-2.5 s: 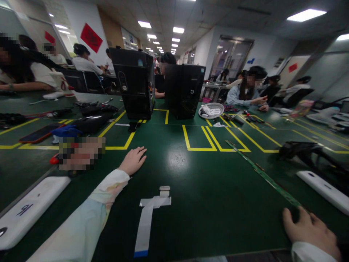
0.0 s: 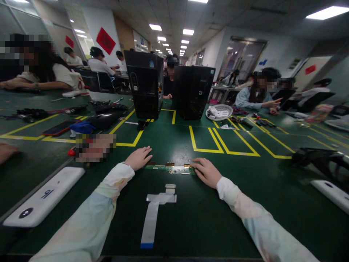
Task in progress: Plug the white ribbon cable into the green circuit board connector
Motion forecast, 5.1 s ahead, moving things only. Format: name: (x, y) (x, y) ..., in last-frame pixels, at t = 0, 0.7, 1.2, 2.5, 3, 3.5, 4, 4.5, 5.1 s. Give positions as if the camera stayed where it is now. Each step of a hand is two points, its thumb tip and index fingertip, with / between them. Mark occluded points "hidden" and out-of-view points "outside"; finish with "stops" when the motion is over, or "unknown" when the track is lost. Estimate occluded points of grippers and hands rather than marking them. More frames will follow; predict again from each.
white ribbon cable with blue tip: (153, 208) (153, 208) (152, 209) (170, 195) stops
left hand: (152, 156)/(152, 149) (153, 157)/(152, 150) (165, 200)/(175, 191) (188, 194)/(188, 181) (188, 194)/(187, 181) (188, 193)/(188, 180) (189, 194)/(188, 179) (188, 190)/(189, 178) (168, 189)/(171, 176)
right hand: (196, 170)/(190, 166) (194, 178)/(191, 167) (193, 180)/(188, 173) (193, 180)/(186, 171) stops

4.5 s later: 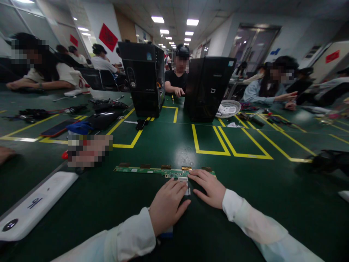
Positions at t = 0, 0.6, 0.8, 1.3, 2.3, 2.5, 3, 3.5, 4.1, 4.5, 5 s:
long green circuit board: (163, 172) (163, 172) (163, 172) (163, 172) (178, 178) (203, 184) (288, 198) (291, 184) (294, 168) stops
white ribbon cable with blue tip: (171, 199) (168, 201) (168, 201) (168, 201) (183, 207) (210, 215) (283, 223) (278, 195) (273, 169) (268, 166) (192, 163)
left hand: (189, 201)/(190, 186) (165, 200)/(169, 184) (134, 215)/(139, 195) (132, 208)/(135, 191) (133, 204)/(135, 187) stops
right hand: (195, 190)/(187, 177) (194, 189)/(187, 177) (194, 189)/(187, 177) (194, 188)/(187, 177) (202, 207)/(193, 191) (229, 215)/(219, 198) (320, 256)/(302, 229) unknown

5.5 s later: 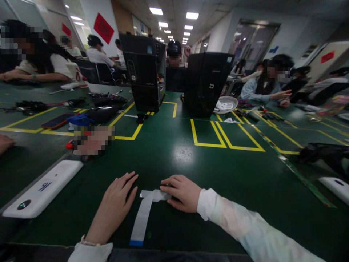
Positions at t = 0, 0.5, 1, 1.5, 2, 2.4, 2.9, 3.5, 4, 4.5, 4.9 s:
long green circuit board: (282, 157) (282, 157) (282, 157) (282, 157) (277, 170) (272, 180) (237, 169) (200, 158) (161, 160) stops
right hand: (168, 202)/(160, 189) (170, 206)/(159, 190) (243, 153)/(248, 148) (273, 162)/(282, 164) (276, 182)/(278, 177) (299, 211)/(311, 202) unknown

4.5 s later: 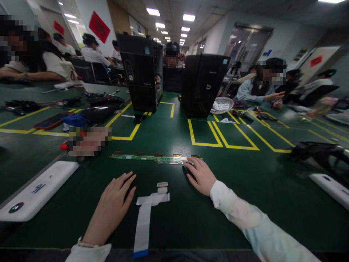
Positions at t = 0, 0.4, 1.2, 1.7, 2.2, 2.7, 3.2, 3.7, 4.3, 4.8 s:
white ribbon cable with blue tip: (145, 211) (145, 211) (148, 204) (164, 183) stops
left hand: (135, 190)/(136, 175) (135, 189)/(135, 175) (168, 202)/(176, 188) (180, 183)/(182, 172) (178, 184)/(179, 170) (178, 185)/(179, 171) (179, 184)/(179, 170) (179, 183)/(179, 170) stops

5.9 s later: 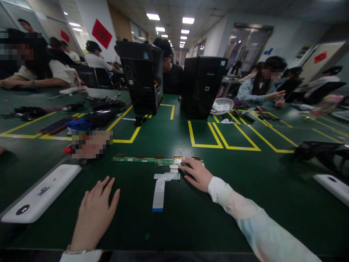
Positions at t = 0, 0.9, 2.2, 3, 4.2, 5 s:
long green circuit board: (158, 161) (190, 171) (286, 177) (274, 159) stops
white ribbon cable with blue tip: (160, 184) (192, 197) (266, 175) (263, 167) (160, 177) (147, 203)
right hand: (185, 176)/(178, 167) (212, 198)/(204, 184) (283, 191)/(289, 188) (276, 173)/(282, 173) (177, 176)/(172, 169) (168, 204)/(159, 187)

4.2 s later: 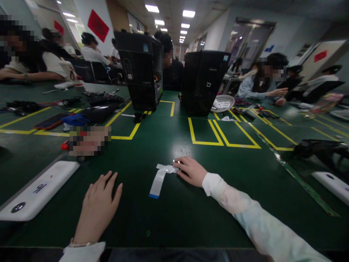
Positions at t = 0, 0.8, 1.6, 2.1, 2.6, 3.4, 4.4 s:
long green circuit board: (277, 156) (277, 156) (276, 152) (273, 162) (267, 175) (226, 163) (164, 158)
white ribbon cable with blue tip: (161, 174) (147, 200) stops
right hand: (178, 173)/(173, 167) (169, 201)/(160, 185) (265, 154)/(274, 154) (260, 159)/(269, 157) (276, 187)/(275, 175) (255, 180)/(255, 166) (189, 170)/(186, 159)

